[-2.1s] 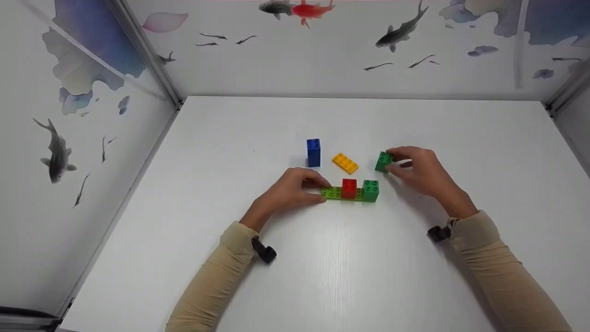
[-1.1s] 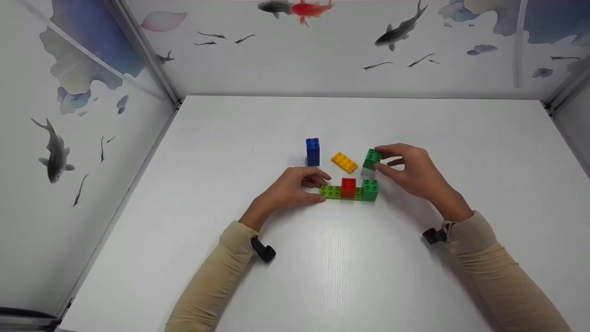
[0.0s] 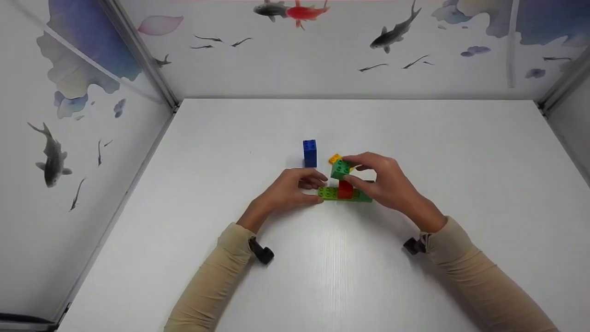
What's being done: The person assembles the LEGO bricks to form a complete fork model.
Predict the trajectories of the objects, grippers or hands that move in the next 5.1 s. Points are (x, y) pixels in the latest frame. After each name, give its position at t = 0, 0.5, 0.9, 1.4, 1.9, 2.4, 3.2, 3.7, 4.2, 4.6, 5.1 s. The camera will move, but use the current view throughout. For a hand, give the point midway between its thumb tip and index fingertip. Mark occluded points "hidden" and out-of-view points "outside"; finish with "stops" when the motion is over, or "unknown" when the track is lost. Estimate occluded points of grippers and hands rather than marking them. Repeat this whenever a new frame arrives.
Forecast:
green square LEGO brick: (340, 170) (327, 178) (325, 186) stops
right hand: (347, 171) (334, 180) (331, 188) stops

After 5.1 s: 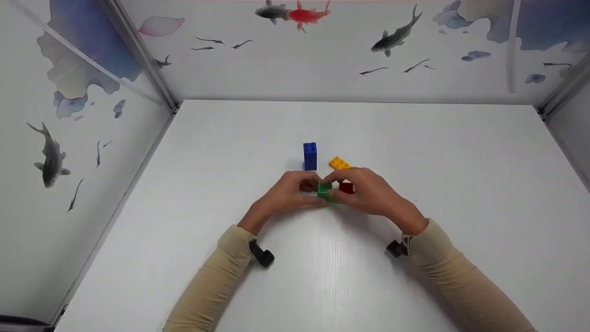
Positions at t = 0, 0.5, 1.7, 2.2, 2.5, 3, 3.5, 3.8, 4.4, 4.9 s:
green square LEGO brick: (324, 192) (324, 191) (315, 173) (308, 158) (309, 157) (320, 162) (323, 164) (327, 172) (328, 185) (326, 192)
lime LEGO plate with red and green bricks: (347, 194) (346, 195) (338, 178) (332, 159) (333, 156) (344, 164) (347, 168) (350, 178) (350, 191) (348, 196)
yellow flat LEGO plate: (340, 164) (341, 167) (341, 164) (344, 170) (346, 180) (345, 203) stops
left hand: (329, 197) (329, 198) (322, 180) (316, 163) (317, 160) (326, 166) (329, 169) (332, 177) (332, 191) (331, 199)
right hand: (332, 191) (353, 173) (359, 172) (355, 175) (360, 185) (359, 206) (371, 193) (376, 189) (377, 201) (375, 207)

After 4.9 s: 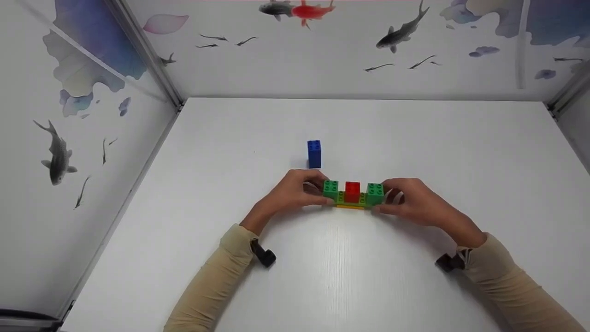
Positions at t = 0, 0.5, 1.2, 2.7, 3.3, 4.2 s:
tall blue LEGO brick: (314, 154) (314, 154) (314, 154) (314, 154) (315, 154) (326, 162)
left hand: (335, 197) (335, 198) (333, 201) (325, 161) (316, 150) (326, 158)
right hand: (380, 206) (375, 202) (378, 202) (378, 204) (379, 203) (382, 192)

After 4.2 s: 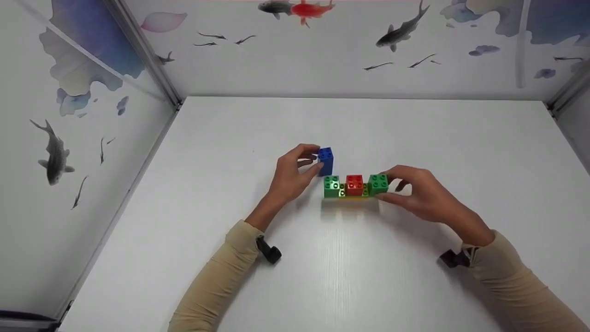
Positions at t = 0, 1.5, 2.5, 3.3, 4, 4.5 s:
green square LEGO brick: (331, 185) (336, 166) (334, 169) stops
lime LEGO plate with red and green bricks: (355, 188) (361, 171) (358, 173) stops
yellow flat LEGO plate: (353, 197) (359, 182) (356, 184) stops
tall blue LEGO brick: (325, 161) (353, 194) stops
left hand: (325, 158) (337, 172) (333, 176) stops
right hand: (382, 192) (388, 175) (384, 172) (384, 175) stops

